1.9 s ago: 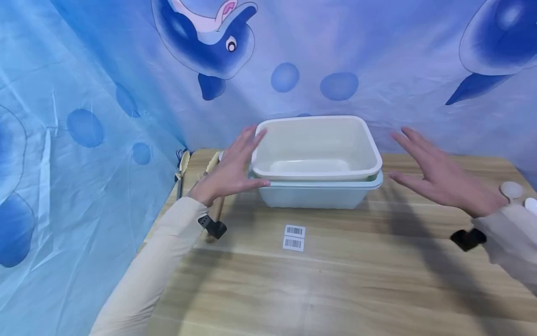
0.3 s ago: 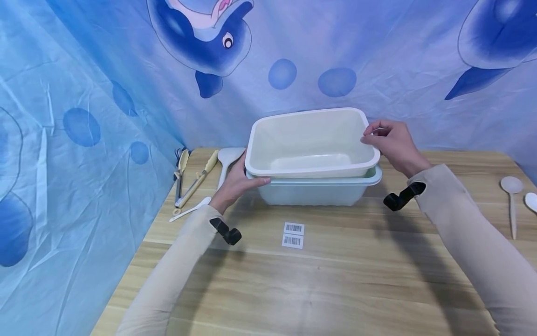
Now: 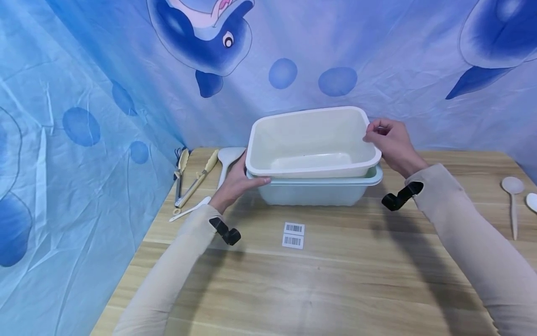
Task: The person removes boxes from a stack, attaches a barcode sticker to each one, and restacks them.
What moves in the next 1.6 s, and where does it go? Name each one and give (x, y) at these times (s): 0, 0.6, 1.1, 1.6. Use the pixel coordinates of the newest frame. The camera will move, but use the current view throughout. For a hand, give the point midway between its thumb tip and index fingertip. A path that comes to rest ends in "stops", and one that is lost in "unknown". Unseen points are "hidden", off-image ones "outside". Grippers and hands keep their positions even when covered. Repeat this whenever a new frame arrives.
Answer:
white plastic tub: (312, 144) (313, 140) (316, 127) hidden
right hand: (363, 135) (366, 127) (375, 109) unknown

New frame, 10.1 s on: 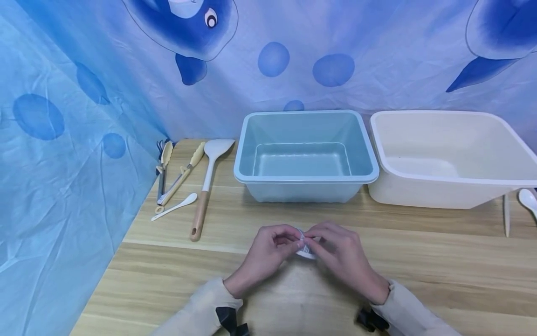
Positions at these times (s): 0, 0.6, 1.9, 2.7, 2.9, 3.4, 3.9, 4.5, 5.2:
white barcode sticker: (303, 238) (315, 233) (317, 228) (303, 224) (306, 222) (305, 223) (304, 221) (302, 200) (300, 195)
white barcode sticker: (306, 252) (310, 252) (296, 261) stops
left hand: (301, 245) (299, 246) (291, 241) (302, 225) (299, 228) (294, 226) (291, 226) (288, 207) (287, 203)
right hand: (301, 242) (311, 235) (321, 225) (304, 233) (302, 236) (314, 223) (310, 224) (307, 210) (305, 204)

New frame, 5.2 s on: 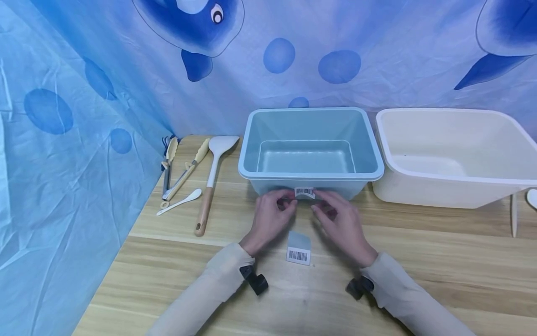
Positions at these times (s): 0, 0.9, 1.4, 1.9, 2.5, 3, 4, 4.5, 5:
white barcode sticker: (298, 256) (298, 256) (298, 256) (298, 256) (298, 256) (298, 256) (301, 250) (303, 247) (307, 243)
pale blue sticker backing sheet: (299, 244) (299, 244) (299, 244) (299, 244) (299, 244) (299, 244) (301, 241) (304, 237) (310, 235)
left hand: (291, 200) (289, 200) (299, 201) (298, 199) (290, 216) (283, 247) (289, 248) (292, 240) (304, 237)
right hand: (309, 201) (310, 202) (302, 202) (305, 201) (311, 218) (312, 250) (307, 249) (307, 241) (304, 240)

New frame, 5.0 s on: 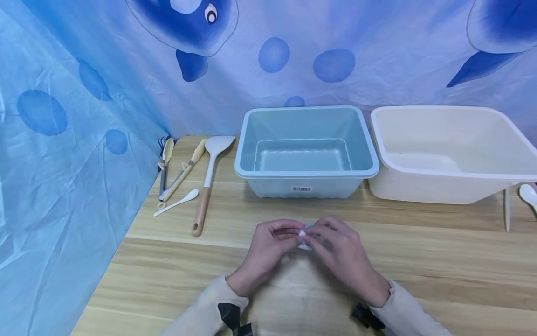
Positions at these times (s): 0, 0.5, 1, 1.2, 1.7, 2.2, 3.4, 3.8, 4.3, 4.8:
white barcode sticker: (304, 241) (307, 243) (309, 247) (310, 248) (308, 248) (309, 239) (315, 249) (322, 224) (377, 218) (436, 204)
left hand: (300, 235) (302, 236) (304, 240) (305, 241) (301, 236) (291, 233) (303, 245) (308, 224) (361, 219) (421, 209)
right hand: (301, 238) (303, 239) (305, 242) (307, 243) (307, 245) (312, 241) (311, 243) (331, 227) (387, 224) (443, 209)

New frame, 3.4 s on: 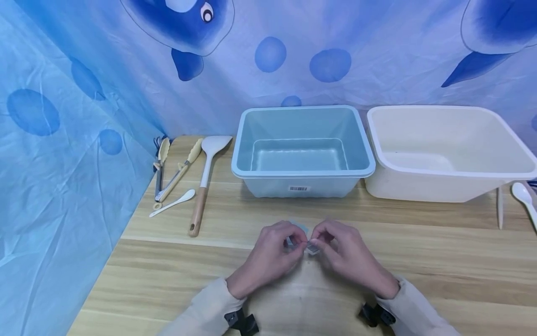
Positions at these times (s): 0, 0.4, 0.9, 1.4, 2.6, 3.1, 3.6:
white barcode sticker: (312, 248) (319, 223) (373, 217) (431, 203) (440, 189) stops
left hand: (301, 244) (305, 224) (358, 218) (417, 208) (424, 200) (422, 201) unknown
right hand: (308, 242) (328, 226) (383, 223) (438, 208) (449, 191) (451, 190) unknown

